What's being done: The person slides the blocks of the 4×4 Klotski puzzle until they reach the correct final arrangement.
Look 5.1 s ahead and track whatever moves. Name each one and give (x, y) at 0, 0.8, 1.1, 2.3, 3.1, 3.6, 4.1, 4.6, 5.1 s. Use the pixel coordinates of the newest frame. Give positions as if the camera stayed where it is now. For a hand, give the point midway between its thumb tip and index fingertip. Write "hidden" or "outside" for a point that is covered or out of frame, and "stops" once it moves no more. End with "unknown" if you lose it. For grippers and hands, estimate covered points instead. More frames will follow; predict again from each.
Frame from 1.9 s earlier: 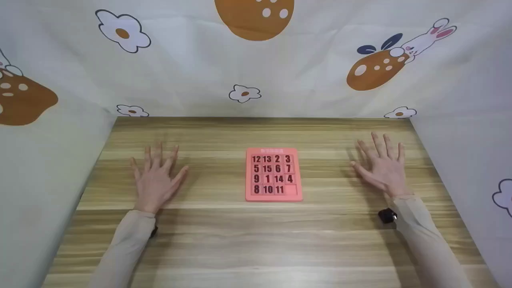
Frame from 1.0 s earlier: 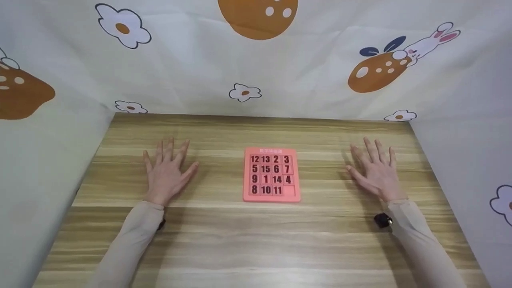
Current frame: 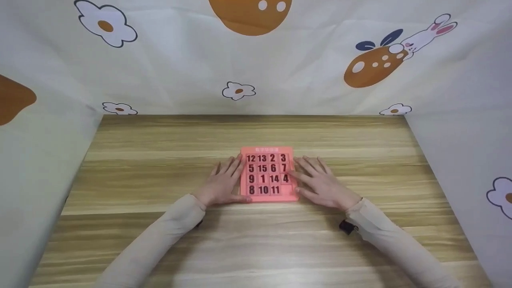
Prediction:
pink number tile 1: (262, 179) (262, 179) (262, 179) (262, 179) (262, 179) (262, 179) (262, 179) (260, 167) (251, 168)
pink number tile 4: (286, 178) (286, 189) stops
pink number tile 9: (251, 179) (251, 179) (251, 179) (251, 179) (251, 179) (252, 179) (263, 178) stops
pink number tile 15: (262, 169) (262, 169) (262, 169) (271, 168) stops
right hand: (288, 181) (281, 192) (272, 187) (265, 178) (269, 180) (252, 186) (252, 177) (257, 178) (260, 170)

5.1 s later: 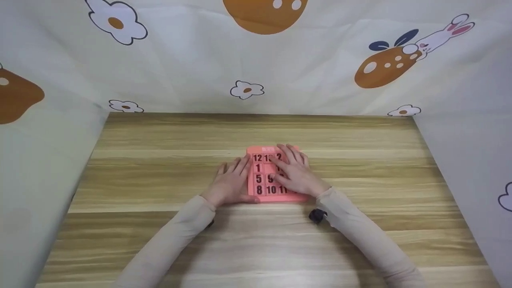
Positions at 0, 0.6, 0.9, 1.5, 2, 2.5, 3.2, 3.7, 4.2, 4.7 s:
pink number tile 1: (258, 168) (258, 168) (258, 168) (257, 158) stops
pink number tile 2: (279, 157) (279, 157) (279, 157) (279, 157) (279, 157) (272, 157) (268, 157) stops
pink number tile 7: (291, 168) (291, 168) (291, 168) (291, 168) (291, 168) (291, 168) (291, 168) (291, 168) (291, 168) (290, 157)
pink number tile 12: (258, 158) (259, 157) (268, 158) (268, 158) (269, 162) (269, 168) stops
pink number tile 13: (268, 158) (270, 168) (269, 168) (268, 168) (258, 168) stops
right hand: (267, 170) (258, 166) (260, 172) (267, 173) (266, 170) (275, 164) (286, 164) (296, 176) stops

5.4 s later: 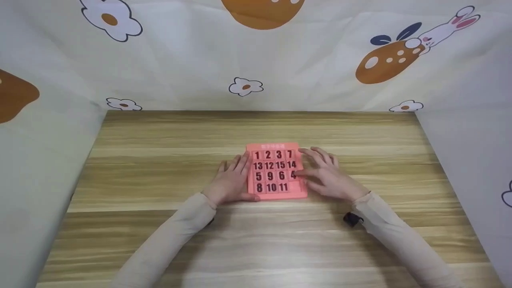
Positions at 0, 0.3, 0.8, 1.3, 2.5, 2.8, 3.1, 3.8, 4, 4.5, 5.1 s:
pink number tile 6: (282, 175) (282, 175) (283, 185) stops
pink number tile 11: (283, 187) (284, 187) hidden hidden (295, 187) stops
pink number tile 14: (291, 165) (291, 165) (291, 165) (291, 165) (291, 165) (291, 165) (291, 165) (281, 165) (282, 175) stops
pink number tile 15: (280, 165) (280, 165) (280, 165) (282, 175) (282, 175) (293, 174) stops
right hand: (296, 185) (288, 192) (286, 190) (282, 180) (286, 182) (291, 184) (292, 180) (282, 174) (282, 180) (291, 171) (276, 171)

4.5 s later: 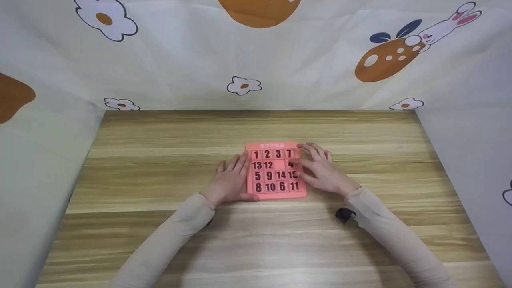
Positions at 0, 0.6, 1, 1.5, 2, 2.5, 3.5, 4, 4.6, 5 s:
pink number tile 2: (267, 154) (267, 154) (267, 155) (268, 165) stops
pink number tile 3: (278, 154) (278, 154) (278, 154) (278, 154) (267, 155) stops
pink number tile 4: (290, 164) (290, 164) (290, 164) (290, 164) (290, 164) (291, 163) (289, 153) stops
pink number tile 7: (289, 153) (289, 153) (289, 153) (289, 153) (289, 153) (289, 153) (278, 154) (279, 165) stops
pink number tile 12: (268, 166) (276, 164) (284, 164) (284, 164) (284, 164) (284, 164) (284, 164) (284, 164) hidden hidden
right hand: (290, 171) (275, 171) (268, 163) (276, 164) (289, 159) (290, 171) (281, 164) (288, 166) (270, 163) (282, 161)

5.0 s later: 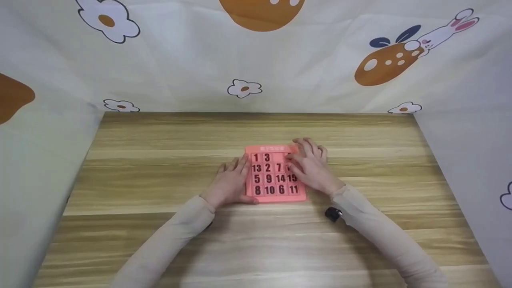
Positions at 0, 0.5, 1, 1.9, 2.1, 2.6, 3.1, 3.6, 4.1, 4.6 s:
pink number tile 2: (268, 168) (268, 168) (268, 161) stops
pink number tile 3: (267, 158) (274, 157) stops
pink number tile 5: (257, 179) (257, 179) (257, 179) (257, 179) (257, 179) (256, 169) stops
pink number tile 13: (256, 169) (256, 169) (256, 169) (257, 168) (268, 167) (268, 167) (268, 167) (268, 168) (269, 178) (269, 178)
right hand: (282, 164) (274, 166) (268, 171) (259, 175) (268, 175) (262, 178) (273, 183) (269, 177) (282, 180) (278, 181)

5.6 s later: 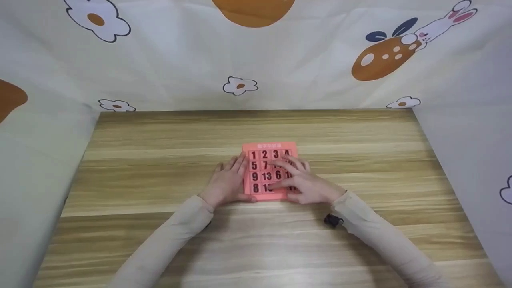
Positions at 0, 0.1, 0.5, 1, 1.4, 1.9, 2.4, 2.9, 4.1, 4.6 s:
pink number tile 6: (278, 175) (278, 175) (278, 175) (278, 175) (278, 175) (267, 176) (266, 170) stops
pink number tile 7: (266, 165) (266, 165) (266, 165) (266, 165) (266, 165) (266, 165) (266, 165) (277, 164) stops
pink number tile 10: (268, 188) (269, 187) (280, 187) stops
pink number tile 13: (266, 176) (266, 176) (267, 177) (266, 177) (268, 188) stops
pink number tile 14: (277, 165) (277, 165) (277, 165) (277, 165) (277, 165) (277, 165) (279, 175) stops
right hand: (276, 191) (277, 193) (271, 184) (274, 191) (271, 190) (275, 183) (276, 179) (275, 177) (284, 168) (293, 174)

